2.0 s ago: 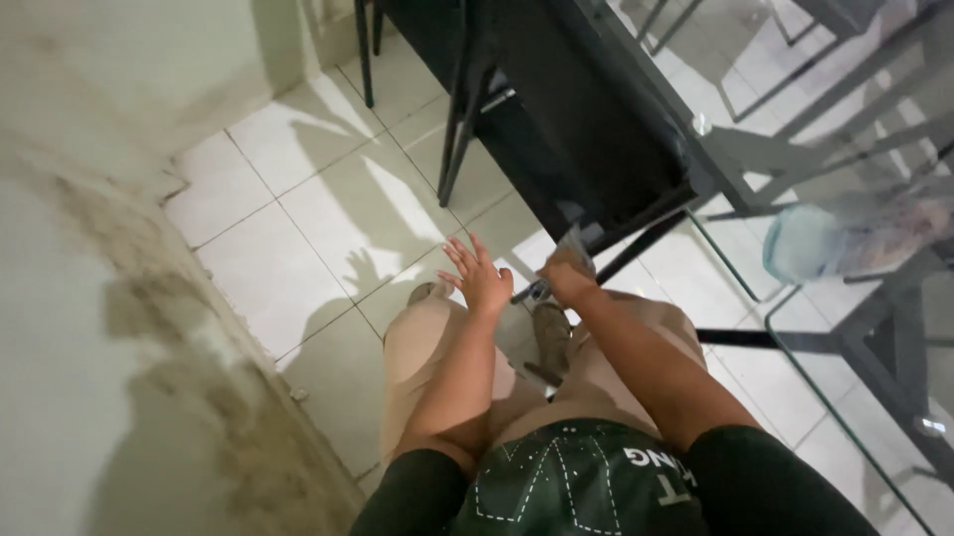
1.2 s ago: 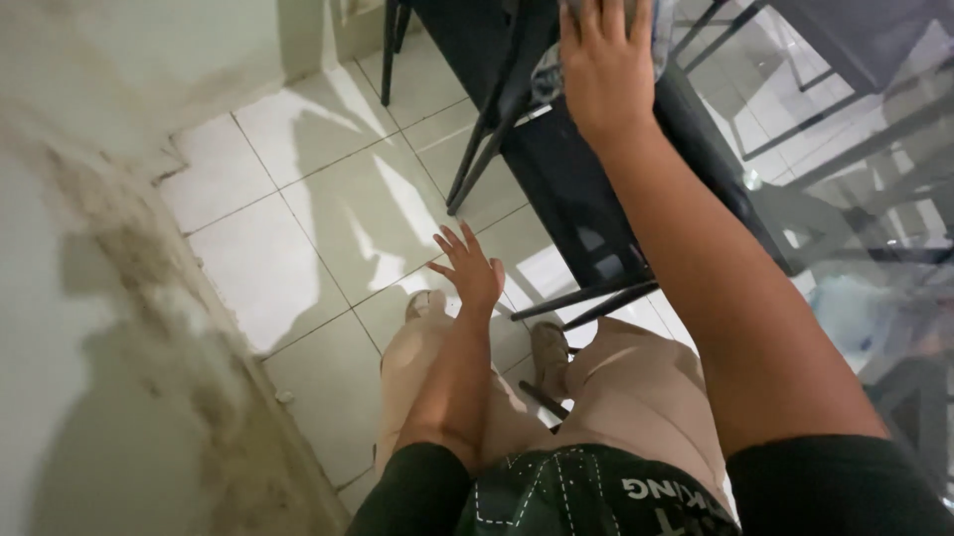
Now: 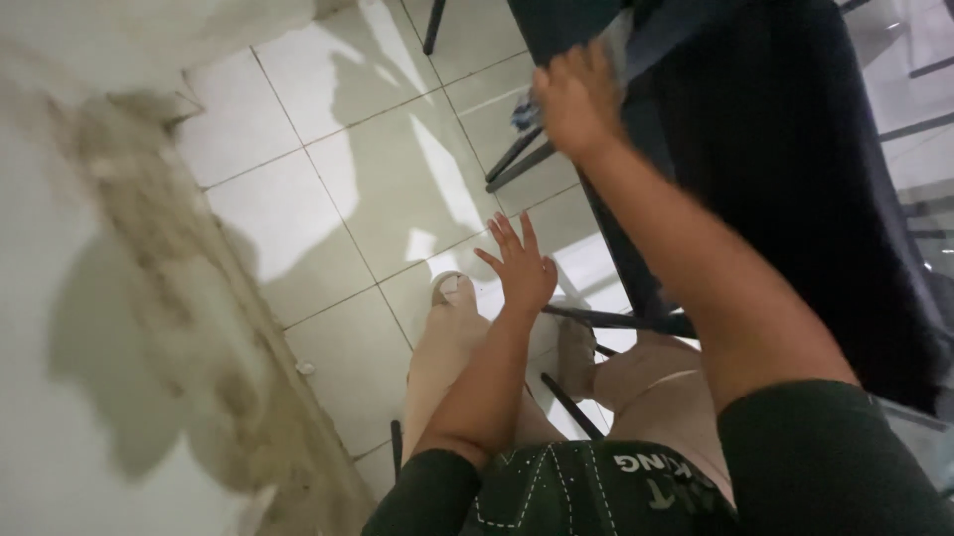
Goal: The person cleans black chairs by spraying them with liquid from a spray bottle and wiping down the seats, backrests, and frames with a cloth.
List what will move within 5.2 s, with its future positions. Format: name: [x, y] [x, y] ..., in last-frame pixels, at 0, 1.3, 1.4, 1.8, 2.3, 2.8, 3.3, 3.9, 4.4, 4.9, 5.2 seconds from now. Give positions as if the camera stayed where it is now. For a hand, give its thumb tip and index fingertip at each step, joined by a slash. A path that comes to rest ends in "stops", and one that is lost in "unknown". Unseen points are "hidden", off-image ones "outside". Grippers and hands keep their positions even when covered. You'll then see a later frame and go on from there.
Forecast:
grey and blue checked cloth: [574, 82] [624, 84] [613, 92] [559, 156] [573, 134] [686, 45] [750, 268] [883, 397] [777, 111] [793, 152] [802, 174]
left hand: [547, 262]/[520, 215] [543, 272]/[521, 223] [541, 272]/[519, 223] [531, 266]/[503, 220] [533, 270]/[505, 223] [549, 315]/[538, 268] [571, 382]/[591, 336] [577, 383]/[593, 334] [577, 347]/[564, 301] [573, 336]/[556, 289] [563, 339]/[554, 292]
right hand: [551, 94]/[548, 88] [605, 113]/[623, 94] [587, 123]/[603, 103] [536, 175]/[539, 152] [556, 157]/[563, 134] [666, 79]/[688, 16] [722, 309]/[743, 264] [869, 432]/[871, 398] [756, 122]/[746, 83] unknown

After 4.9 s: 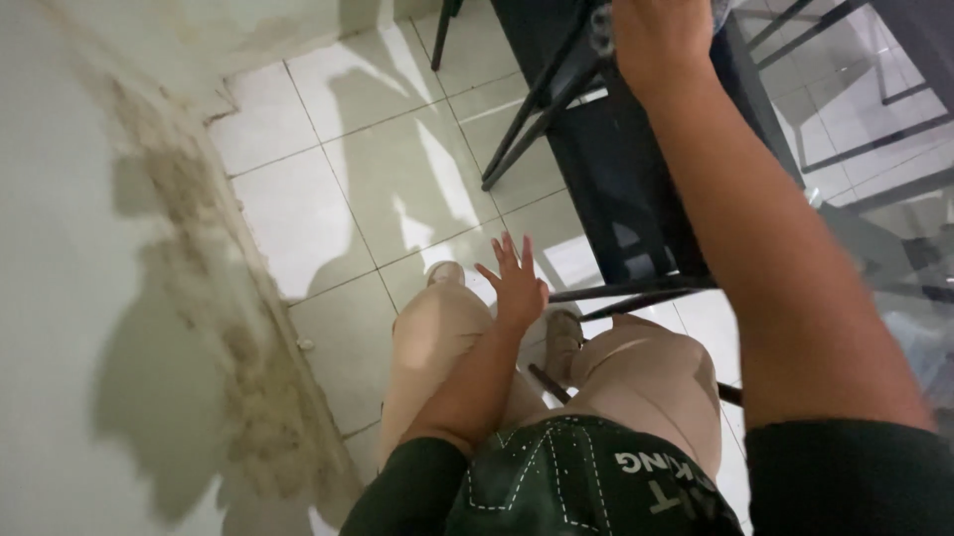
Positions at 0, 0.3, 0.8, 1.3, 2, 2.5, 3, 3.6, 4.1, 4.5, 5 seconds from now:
grey and blue checked cloth: [692, 82] [703, 102] [689, 284] [625, 82] [688, 278] [660, 268] [619, 288] [601, 283] [575, 87] [541, 155] [487, 126]
left hand: [542, 285]/[525, 237] [533, 288]/[523, 241] [547, 297]/[540, 250] [541, 286]/[528, 240] [554, 320]/[553, 274] [551, 330]/[553, 287] [552, 318]/[544, 271] [533, 283]/[515, 240] [537, 246]/[503, 206] [540, 259]/[514, 214] [543, 264]/[514, 221]

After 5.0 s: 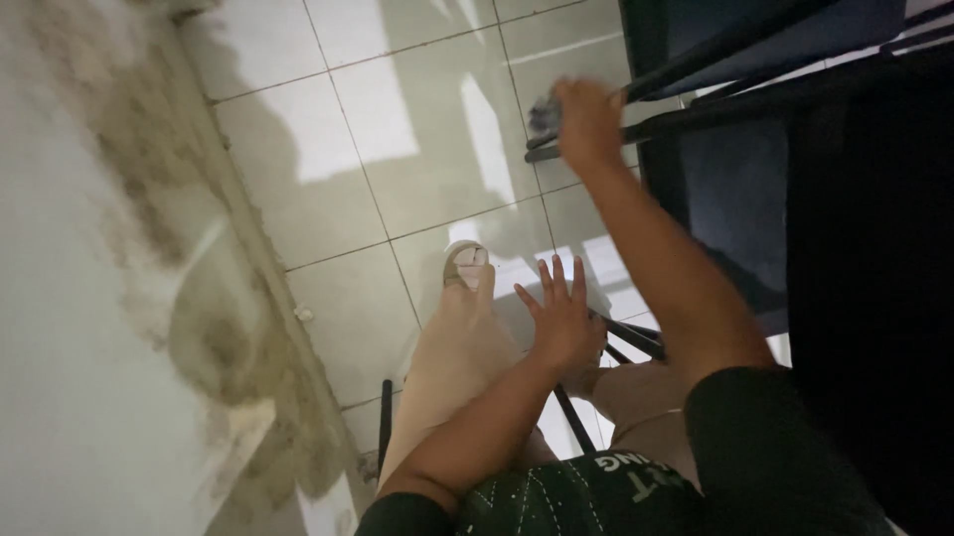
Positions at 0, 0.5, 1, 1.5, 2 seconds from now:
grey and blue checked cloth: [558, 113] [578, 123] [631, 124] [664, 293] outside
left hand: [600, 324]/[573, 262] [593, 314]/[561, 253] [590, 317]/[561, 259] [587, 356]/[572, 307] [669, 459]/[662, 439]
right hand: [570, 118]/[566, 103] [561, 151]/[567, 121] [612, 172]/[610, 149] [636, 321]/[642, 307] outside

